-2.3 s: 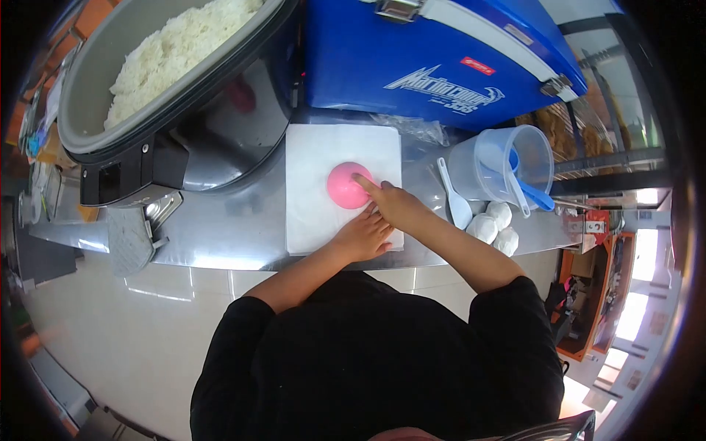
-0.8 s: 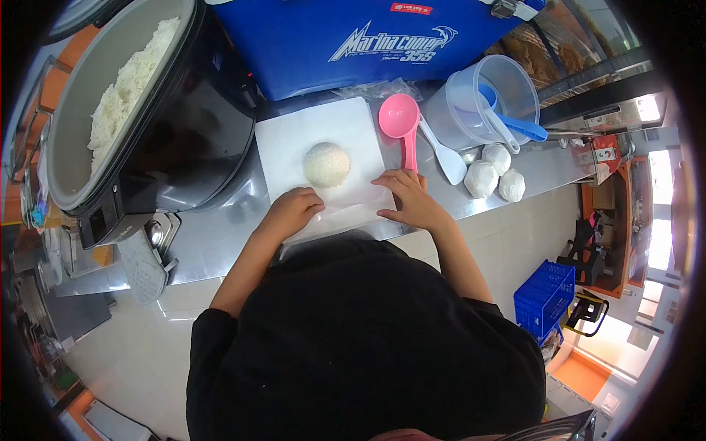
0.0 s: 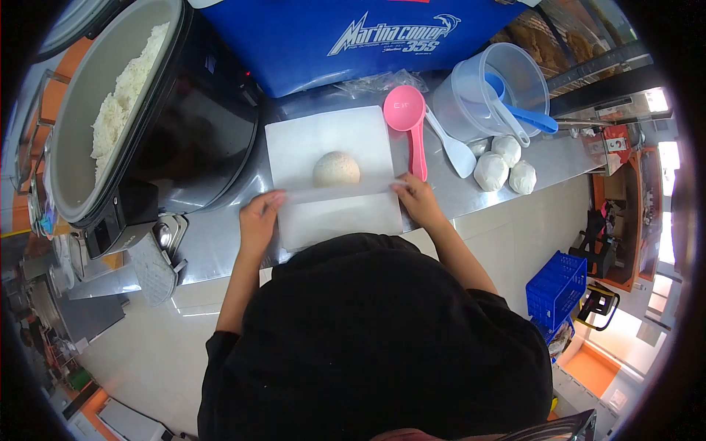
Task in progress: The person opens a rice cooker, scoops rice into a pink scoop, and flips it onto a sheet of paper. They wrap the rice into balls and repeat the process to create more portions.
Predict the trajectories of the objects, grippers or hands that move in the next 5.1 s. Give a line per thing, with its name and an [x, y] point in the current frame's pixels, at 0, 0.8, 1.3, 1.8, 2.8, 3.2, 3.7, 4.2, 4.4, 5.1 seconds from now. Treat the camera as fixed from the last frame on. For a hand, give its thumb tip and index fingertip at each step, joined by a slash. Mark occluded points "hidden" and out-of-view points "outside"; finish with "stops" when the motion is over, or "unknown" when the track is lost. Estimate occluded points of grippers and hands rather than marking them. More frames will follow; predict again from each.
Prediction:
white paper wrapper with rice ball: [335, 180] [339, 168] [339, 163] [341, 161] [342, 162] [347, 175] [338, 176] [339, 176] [339, 175] [340, 170]
left hand: [283, 201]/[283, 192] [313, 129]/[313, 114] [312, 133]/[305, 122] [313, 134]/[308, 127] [314, 144]/[314, 140] [310, 183]/[321, 175] [303, 192]/[312, 183] [313, 203]/[313, 191] [309, 196]/[311, 185] [310, 184]/[309, 180]
right hand: [393, 189]/[392, 186] [356, 210]/[339, 192] [355, 208]/[339, 192] [355, 207]/[339, 191] [360, 202]/[344, 184] [377, 159]/[363, 141] [376, 185]/[364, 174] [373, 196]/[366, 186] [369, 188]/[367, 178] [372, 178]/[368, 172]

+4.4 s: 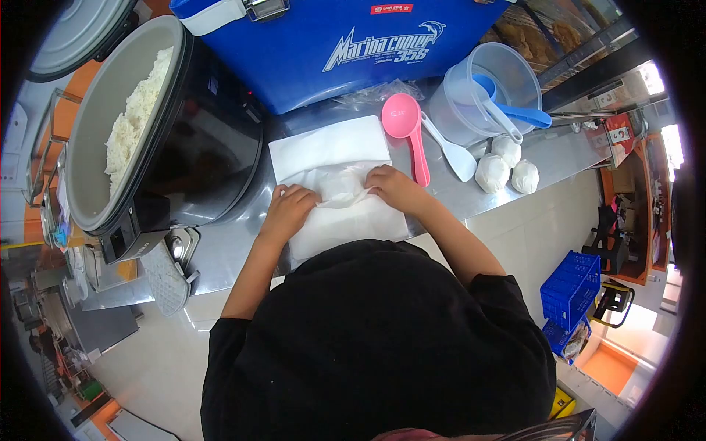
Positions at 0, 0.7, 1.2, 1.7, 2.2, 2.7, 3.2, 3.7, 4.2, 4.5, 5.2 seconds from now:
pink plastic scoop: [405, 122] [405, 122] [405, 122] [405, 122] [405, 122] [405, 122] [405, 122] [405, 122] [405, 121] [415, 116] [114, 92]
white paper wrapper with rice ball: [340, 185] [341, 181] [339, 184] [348, 182] [356, 179] [346, 196] [398, 199] [511, 186] stops
left hand: [314, 206]/[315, 196] [314, 195]/[313, 191] [315, 204]/[314, 200] [333, 197]/[325, 181] [353, 205]/[322, 164] [341, 214]/[334, 173] [398, 227]/[392, 174] [364, 208]/[358, 167] [333, 203]/[333, 174] [298, 222]/[299, 198] [160, 253]/[140, 245]
right hand: [371, 196]/[369, 187] [373, 187]/[369, 181] [368, 199]/[367, 189] [368, 193]/[368, 175] [363, 165]/[377, 153] [359, 190]/[362, 178] [402, 209]/[408, 185] [516, 180]/[522, 191] [423, 156]/[426, 141] [415, 157]/[425, 135] [89, 93]/[82, 82]

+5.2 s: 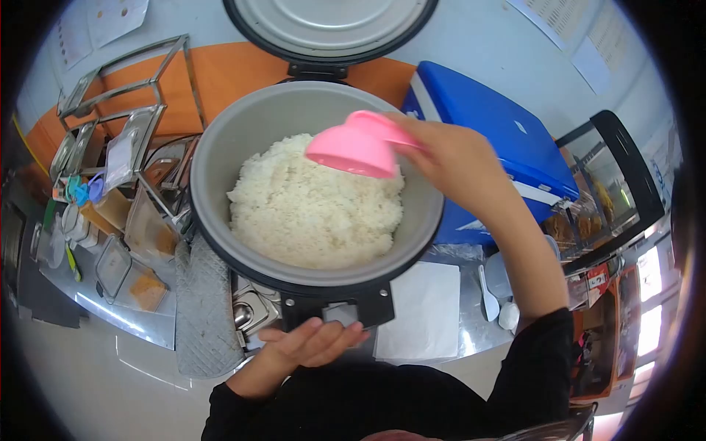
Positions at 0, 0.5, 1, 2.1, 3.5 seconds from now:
pink plastic scoop: [359, 147] [290, 186] [288, 228] [270, 201] [427, 311]
left hand: [353, 337]/[351, 324] [348, 335]/[357, 323] [346, 324]/[357, 323] [346, 337]/[362, 330] [395, 329]/[401, 300]
right hand: [407, 148]/[394, 121] [320, 163]/[291, 157] [320, 219]/[302, 207] [295, 206]/[292, 204] [432, 345]/[442, 315]

